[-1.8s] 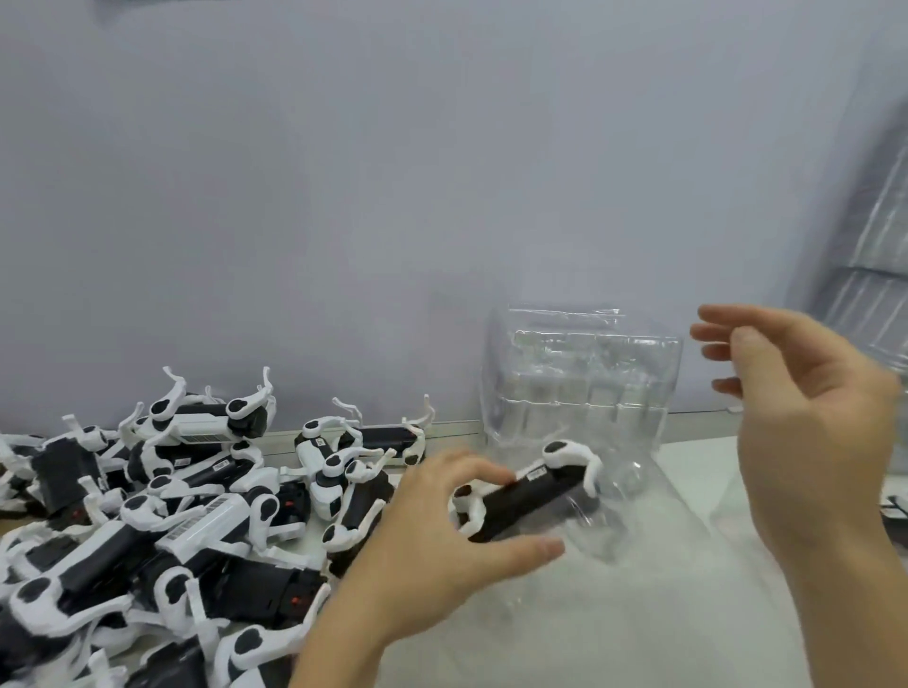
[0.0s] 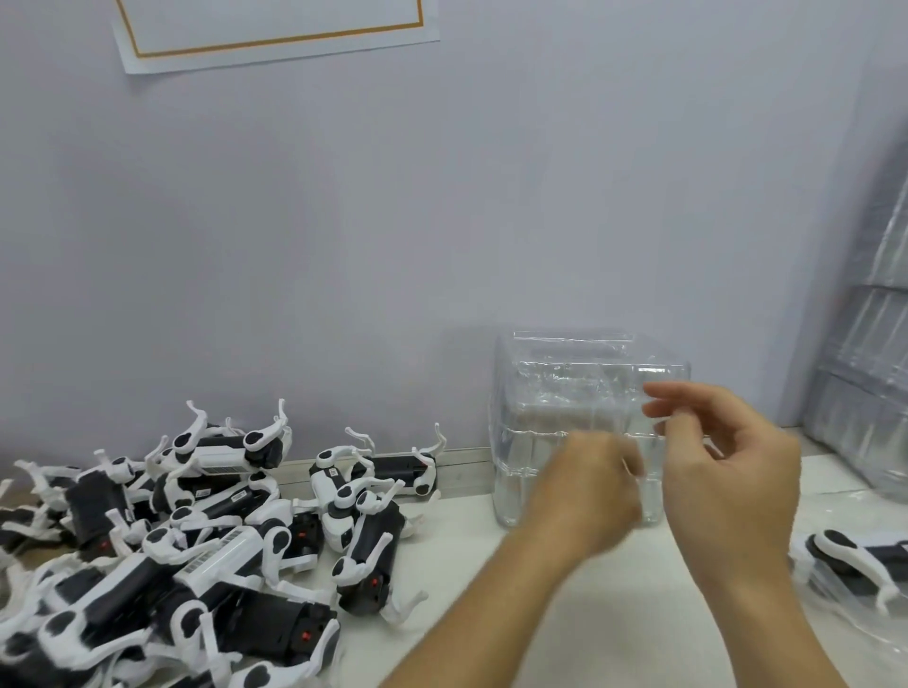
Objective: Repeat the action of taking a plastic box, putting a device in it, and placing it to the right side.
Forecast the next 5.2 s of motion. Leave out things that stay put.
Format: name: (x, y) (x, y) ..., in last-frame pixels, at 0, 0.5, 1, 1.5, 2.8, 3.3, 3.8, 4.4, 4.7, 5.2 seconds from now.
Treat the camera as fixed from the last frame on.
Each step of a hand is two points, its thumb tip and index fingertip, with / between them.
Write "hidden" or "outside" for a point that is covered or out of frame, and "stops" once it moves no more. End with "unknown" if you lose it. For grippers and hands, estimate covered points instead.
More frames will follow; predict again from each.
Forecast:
clear plastic tray: (589, 383) (594, 368) (569, 426) (588, 618) (577, 626) (556, 621) (535, 629) (535, 635) (531, 633) (531, 629)
black and white robot dog: (372, 556) (372, 556) (372, 556) (372, 556) (574, 448) (517, 523) (501, 562) (499, 572) (510, 575) (519, 569)
left hand: (609, 477)/(627, 484) (579, 335)/(555, 339) (521, 465)/(488, 476) (595, 622)/(547, 581) (514, 508)/(547, 474) (448, 549)/(453, 480) (451, 522)/(444, 503) (449, 540)/(448, 505) (483, 526)/(463, 502) (485, 528)/(469, 499)
right hand: (679, 412)/(644, 393) (666, 425)/(635, 406) (728, 409)/(714, 375) (659, 423)/(631, 403) (598, 416)/(583, 404) (533, 526)/(499, 518) (515, 561)/(493, 551) (508, 574)/(487, 539) (510, 574)/(500, 528) (568, 550)/(561, 540)

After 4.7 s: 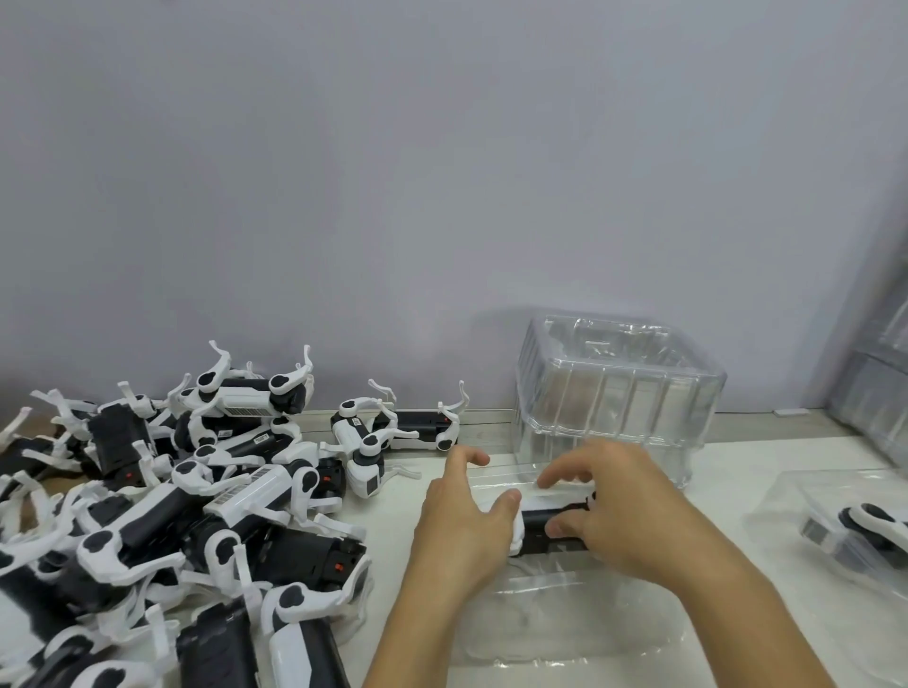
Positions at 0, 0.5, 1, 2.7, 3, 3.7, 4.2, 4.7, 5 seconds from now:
clear plastic tray: (567, 582) (570, 577) (568, 575) hidden (812, 554) stops
black and white robot dog: (550, 525) (560, 519) (543, 519) hidden (847, 547) stops
clear plastic tray: hidden hidden hidden (621, 363) (621, 363) (586, 379) (583, 376) (616, 320) (648, 263)
stack of clear plastic trays: (619, 380) (619, 380) (619, 380) (619, 380) (619, 380) (590, 392) (583, 389) (590, 392) (583, 382)
left hand: (515, 479)/(495, 455) (517, 482)/(501, 453) (477, 463)/(483, 463) unknown
right hand: (540, 527)/(532, 482) (598, 508)/(593, 497) (492, 516)/(500, 499) (616, 403)/(600, 360) (598, 417)/(605, 354) (583, 400)/(573, 386) (598, 399)/(586, 383) (673, 326)/(675, 301) (755, 255)/(734, 233)

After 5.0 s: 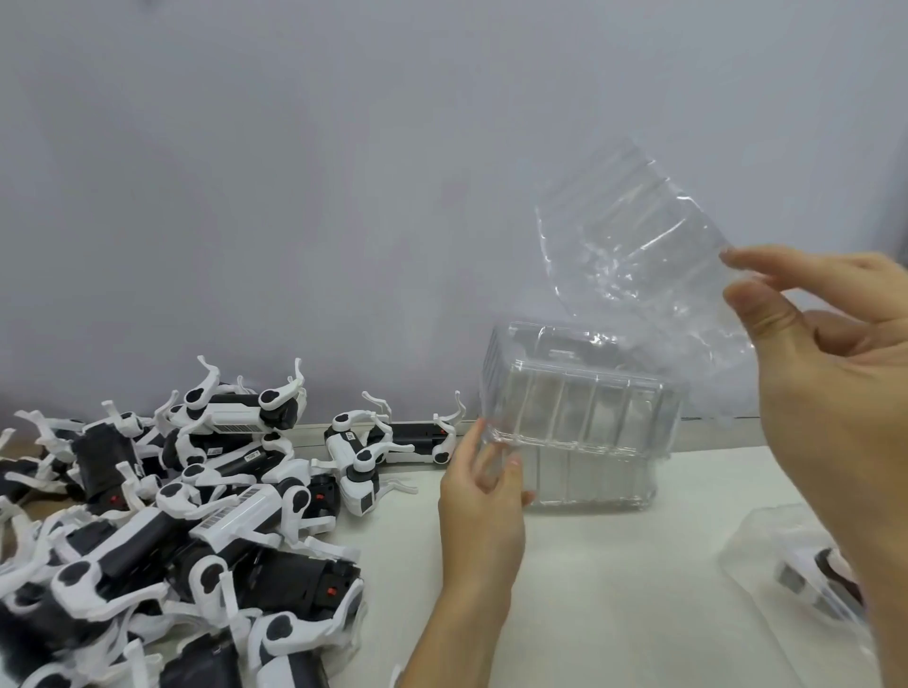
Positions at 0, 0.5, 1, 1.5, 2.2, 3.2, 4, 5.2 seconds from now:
clear plastic tray: (645, 270) (567, 383) (511, 570) (578, 581) (578, 581) (578, 581) (578, 581) (494, 559)
black and white robot dog: (352, 471) (352, 471) (352, 471) (350, 451) (356, 458) (419, 331) (586, 462) (626, 341)
left hand: (507, 453)/(485, 413) (375, 322)/(423, 338) (450, 426)/(471, 469) (412, 482)/(399, 447) (390, 493)/(401, 471) (383, 393)/(350, 329) (467, 422)/(488, 364) (457, 499)/(471, 440)
right hand: (758, 260)/(735, 237) (581, 486)/(581, 421) (478, 643)/(479, 560) (557, 565)/(559, 553) (543, 532)/(549, 536) (565, 362)/(569, 312) (580, 486)/(588, 460) (638, 367)/(642, 329)

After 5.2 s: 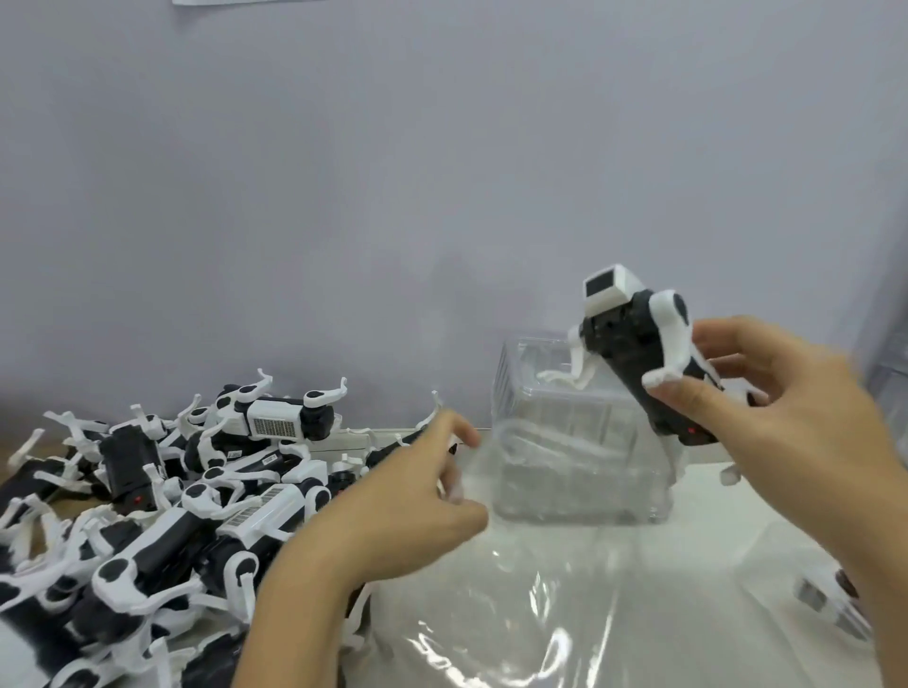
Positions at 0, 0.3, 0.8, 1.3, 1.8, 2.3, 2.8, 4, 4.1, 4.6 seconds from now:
clear plastic tray: (511, 567) (490, 449) (430, 471) (474, 484) (601, 606) (591, 594) (577, 600) stops
black and white robot dog: (650, 357) (620, 363) (637, 354) (647, 352) (623, 388) (577, 499) (538, 488) (544, 537) (543, 538) (548, 548)
left hand: (474, 508)/(488, 448) (419, 421)/(406, 346) (335, 450)/(331, 407) (389, 467)/(353, 494) (518, 537)/(459, 508) (511, 525)/(495, 506) (457, 511)/(478, 513) (483, 536)/(486, 503) (487, 534)/(487, 506) (490, 519)/(474, 512)
right hand: (656, 380)/(660, 342) (651, 387)/(625, 349) (656, 370)/(633, 343) (668, 367)/(646, 336) (616, 405)/(627, 363) (582, 515)/(577, 482) (542, 515)/(547, 485) (563, 575)/(554, 530) (562, 574)/(553, 530) (553, 578)/(555, 543)

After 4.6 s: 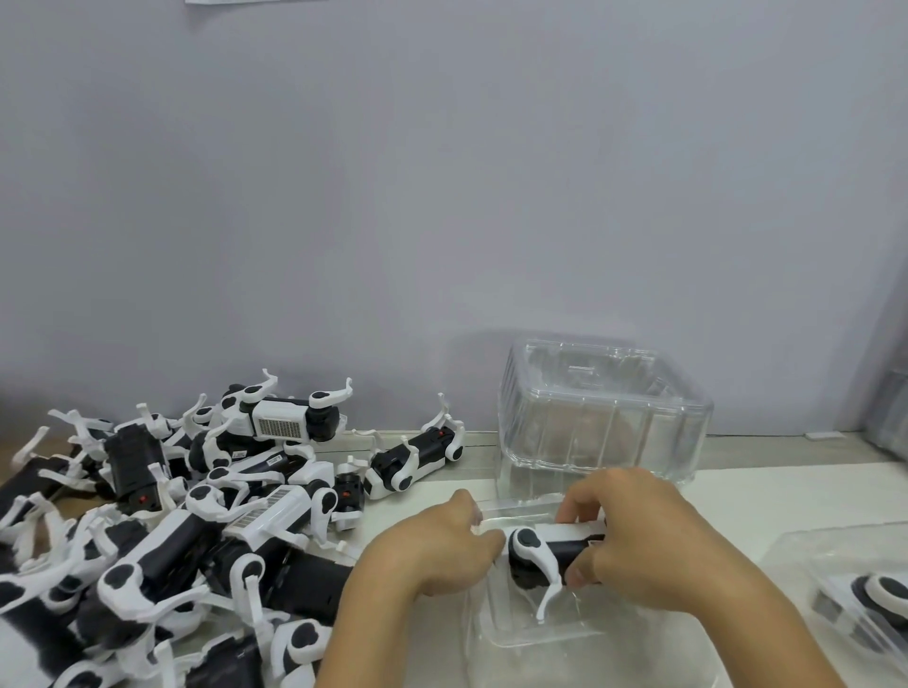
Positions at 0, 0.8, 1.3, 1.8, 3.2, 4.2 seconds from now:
clear plastic tray: (589, 603) (576, 604) (576, 604) (576, 604) (553, 608) (668, 630)
black and white robot dog: (556, 553) (554, 555) (553, 564) (563, 561) (538, 565) (668, 612)
left hand: (497, 523)/(479, 516) (555, 582)/(526, 524) (569, 540)/(541, 516) (550, 536)/(528, 528) (484, 479)/(485, 494) (548, 499)/(549, 505)
right hand: (561, 584)/(563, 549) (558, 587)/(551, 543) (549, 585)/(537, 524) (586, 545)/(608, 528) (489, 587)/(482, 526) (550, 442)/(530, 438)

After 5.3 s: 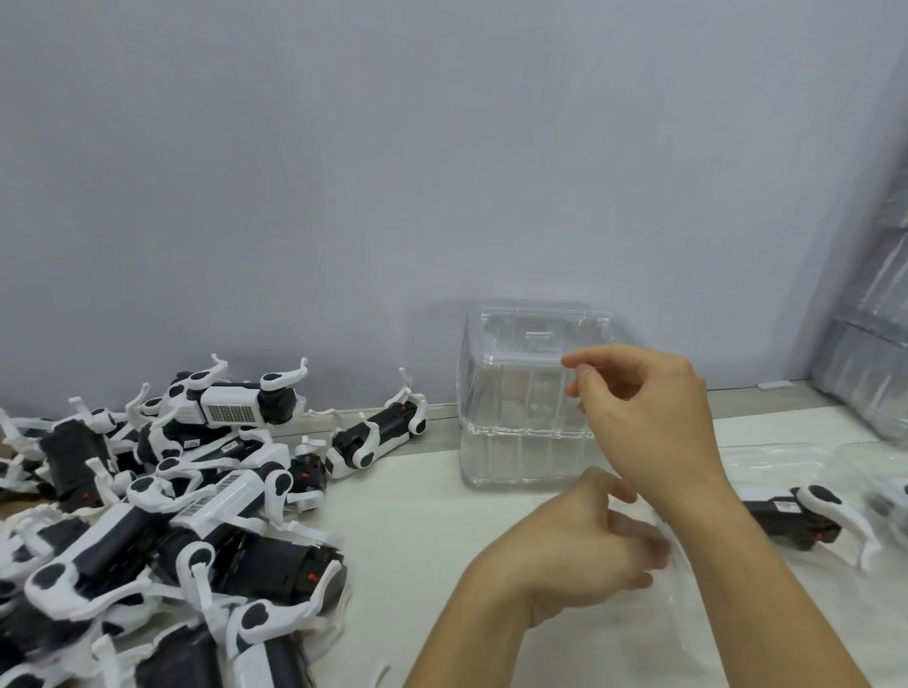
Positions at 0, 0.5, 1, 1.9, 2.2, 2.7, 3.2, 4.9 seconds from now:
clear plastic tray: (773, 553) (795, 532) (766, 532) stops
black and white robot dog: (783, 518) (819, 516) (799, 518) stops
clear plastic tray: (553, 357) (553, 357) (554, 368) (558, 350) (557, 352) (573, 361) (560, 353) hidden
stack of clear plastic trays: (553, 374) (553, 374) (559, 377) (566, 358) (568, 360) (585, 368) (571, 364) (559, 380)
left hand: (661, 551)/(643, 500) (665, 577)/(675, 496) (494, 432)/(494, 442) (484, 419)/(497, 413) (480, 419)/(498, 412) (470, 405)/(491, 413) (470, 415)/(495, 416) unknown
right hand: (583, 367)/(559, 365) (552, 390)/(545, 339) (550, 391)/(553, 362) (585, 366)/(584, 346) (584, 364)/(577, 340) (509, 384)/(516, 345) (539, 365)/(542, 348) unknown

